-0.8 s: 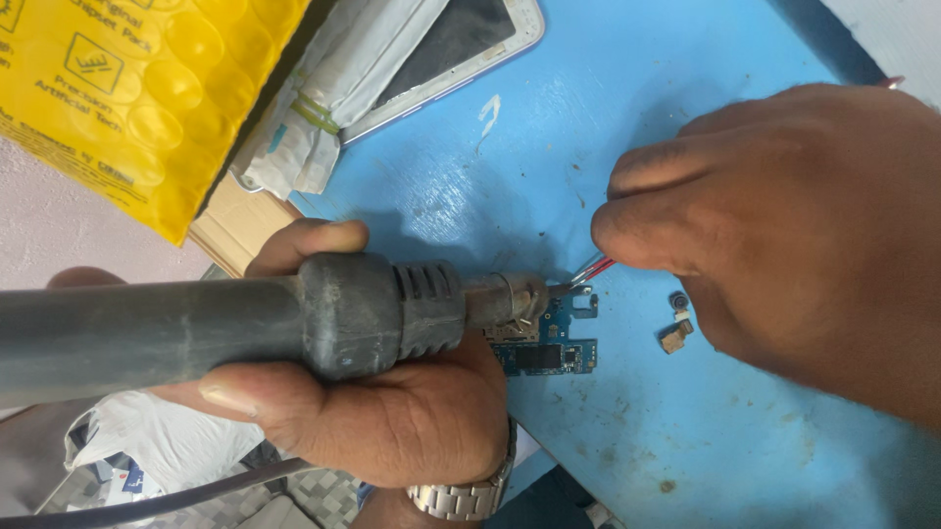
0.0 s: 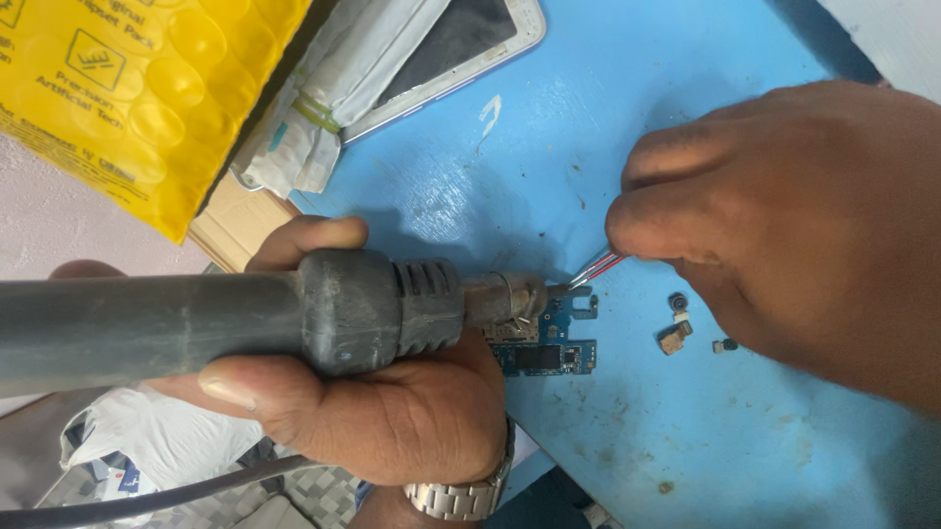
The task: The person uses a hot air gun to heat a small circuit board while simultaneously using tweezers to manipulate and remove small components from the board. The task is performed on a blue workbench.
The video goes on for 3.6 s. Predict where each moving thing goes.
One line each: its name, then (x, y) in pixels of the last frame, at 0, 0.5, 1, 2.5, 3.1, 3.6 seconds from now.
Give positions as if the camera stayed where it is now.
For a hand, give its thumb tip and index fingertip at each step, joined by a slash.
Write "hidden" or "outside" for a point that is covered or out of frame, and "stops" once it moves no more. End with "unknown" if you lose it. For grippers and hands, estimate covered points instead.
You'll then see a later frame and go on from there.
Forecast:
gray hot air gun: (300, 316) (294, 318) (292, 318) (291, 314) (252, 305) (257, 304)
red metal tweezers: (609, 259) (597, 247) (636, 253) (640, 258) (636, 265) (649, 226)
small blue circuit board: (541, 339) (541, 339) (541, 339) (541, 339) (537, 340) (525, 324)
left hand: (197, 377)/(154, 284) (192, 384)/(144, 296) (170, 384)/(109, 292) (174, 383)/(105, 305) (128, 372)/(119, 272) (129, 370)/(120, 269)
right hand: (647, 257)/(640, 264) (655, 231)/(638, 238) (650, 269)/(638, 260) (686, 257)/(680, 262) (651, 299)/(643, 294) (677, 254)/(668, 246)

